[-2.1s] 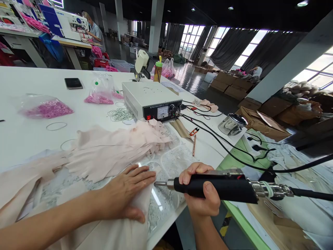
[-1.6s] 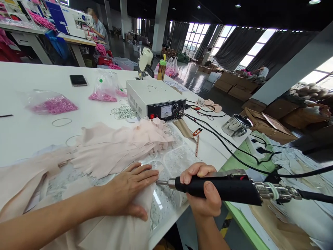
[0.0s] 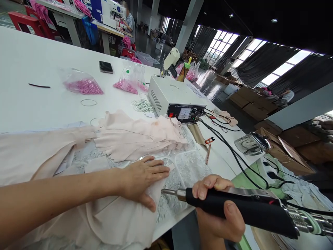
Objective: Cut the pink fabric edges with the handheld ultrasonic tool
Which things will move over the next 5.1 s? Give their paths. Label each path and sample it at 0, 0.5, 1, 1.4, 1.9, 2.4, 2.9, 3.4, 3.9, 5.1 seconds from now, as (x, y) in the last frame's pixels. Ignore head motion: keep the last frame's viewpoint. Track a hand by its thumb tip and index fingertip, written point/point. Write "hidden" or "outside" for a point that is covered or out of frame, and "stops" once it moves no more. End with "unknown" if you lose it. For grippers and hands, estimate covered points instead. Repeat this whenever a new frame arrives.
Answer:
black handheld ultrasonic tool: (243, 208) (244, 211) (252, 216) (253, 215) (251, 216) (247, 212) (259, 213) (239, 207) (235, 203) (235, 203)
pale pink fabric piece: (117, 219) (117, 219) (117, 219) (117, 219) (117, 219) (117, 219) (128, 204) (121, 213) (61, 248) hidden
left hand: (157, 210)/(169, 176) (157, 212)/(169, 176) (156, 211)/(170, 177) (153, 206)/(169, 175) (154, 208)/(170, 176) (154, 208)/(170, 175) (133, 185)/(144, 172) (119, 193)/(119, 198) (124, 208)/(122, 209) unknown
right hand: (228, 202)/(217, 191) (225, 202)/(215, 194) (235, 211)/(221, 196) (239, 211)/(223, 194) (234, 211)/(219, 194) (233, 209)/(220, 194) (251, 205)/(238, 191) (233, 195)/(227, 185) (162, 210)/(162, 174) (47, 234)/(35, 244)

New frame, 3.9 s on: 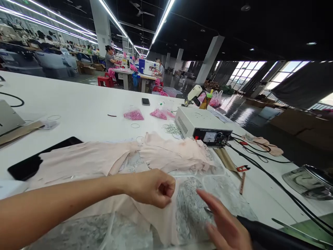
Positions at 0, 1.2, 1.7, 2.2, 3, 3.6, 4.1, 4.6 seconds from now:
pale pink fabric piece: (135, 207) (98, 191) (94, 191) (98, 163) (100, 152) (107, 149) stops
pale pink fabric piece: hidden hidden hidden hidden (160, 150) (164, 155) (160, 155) (152, 161)
right hand: (195, 215)/(193, 185) (118, 205)/(111, 211) (123, 202)/(118, 209) (119, 147)/(120, 146) (164, 175)/(159, 172) (179, 173)/(174, 170) (177, 170)/(173, 165) (163, 171)/(162, 173)

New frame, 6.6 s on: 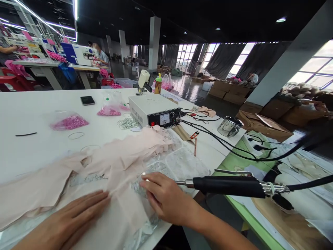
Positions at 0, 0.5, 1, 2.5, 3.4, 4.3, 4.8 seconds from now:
black handheld ultrasonic tool: (229, 185) (229, 185) (229, 185) (228, 180) (227, 179) (217, 168) (214, 164)
pale pink fabric piece: (112, 208) (115, 208) (121, 199) (122, 189) (121, 186) stops
right hand: (147, 192)/(137, 185) (171, 203)/(162, 200) (171, 205)/(163, 195) (205, 191)/(207, 177) (217, 183)/(217, 169) (216, 172)/(208, 166) (213, 170)/(205, 164)

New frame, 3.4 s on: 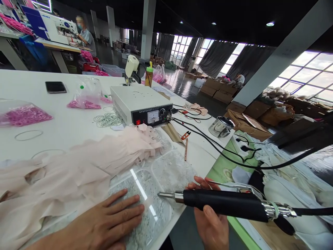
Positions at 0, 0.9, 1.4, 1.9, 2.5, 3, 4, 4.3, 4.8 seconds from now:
black handheld ultrasonic tool: (225, 203) (221, 201) (218, 197) (219, 195) (215, 194) (212, 193) (206, 189) (208, 191) (210, 191)
right hand: (210, 201)/(210, 183) (214, 197)/(202, 186) (211, 197)/(200, 185) (211, 196)/(201, 183) (208, 195)/(198, 183) (202, 191)/(195, 185) (194, 186)/(187, 181) (197, 188)/(190, 181) (200, 190)/(192, 182)

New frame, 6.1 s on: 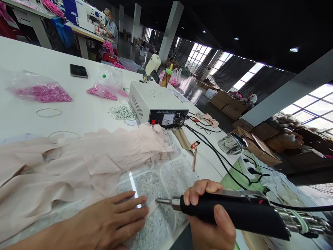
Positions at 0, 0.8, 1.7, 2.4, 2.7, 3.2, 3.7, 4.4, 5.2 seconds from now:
black handheld ultrasonic tool: (237, 212) (246, 223) (245, 217) (243, 216) (243, 214) (245, 212) (242, 213) (244, 220) (229, 222)
left hand: (128, 243)/(151, 222) (127, 247)/(152, 225) (120, 243)/(142, 230) (119, 244)/(143, 233) (116, 243)/(140, 232) (112, 237)/(134, 234) (117, 243)/(138, 229) outside/(129, 240) (123, 249)/(125, 247)
right hand: (220, 205)/(210, 193) (225, 213)/(215, 201) (220, 209)/(212, 197) (220, 208)/(212, 197) (221, 207)/(212, 196) (221, 206)/(213, 194) (219, 206)/(212, 196) (222, 210)/(213, 197) (208, 214)/(199, 201)

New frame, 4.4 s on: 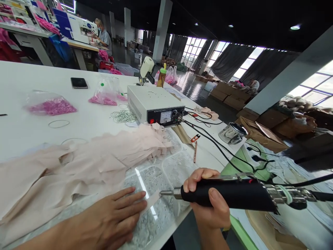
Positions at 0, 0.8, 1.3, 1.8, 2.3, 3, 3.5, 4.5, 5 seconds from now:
black handheld ultrasonic tool: (230, 194) (214, 195) (222, 201) (219, 201) (230, 202) (235, 193) (233, 188) (229, 187) (229, 188)
pale pink fabric piece: (151, 201) (151, 201) (151, 201) (151, 201) (151, 201) (114, 237) (120, 227) (97, 234) (97, 237)
left hand: (131, 232)/(138, 224) (133, 230)/(135, 229) (131, 231)/(134, 230) (132, 231)/(134, 231) (129, 231)/(145, 219) (126, 220)/(145, 204) (130, 228)/(138, 210) (126, 237)/(120, 229) (133, 226)/(126, 228)
right hand: (212, 188)/(204, 180) (198, 192)/(191, 183) (203, 197)/(195, 189) (200, 200)/(194, 194) (205, 194)/(201, 185) (207, 184)/(205, 178) (206, 182)/(202, 175) stops

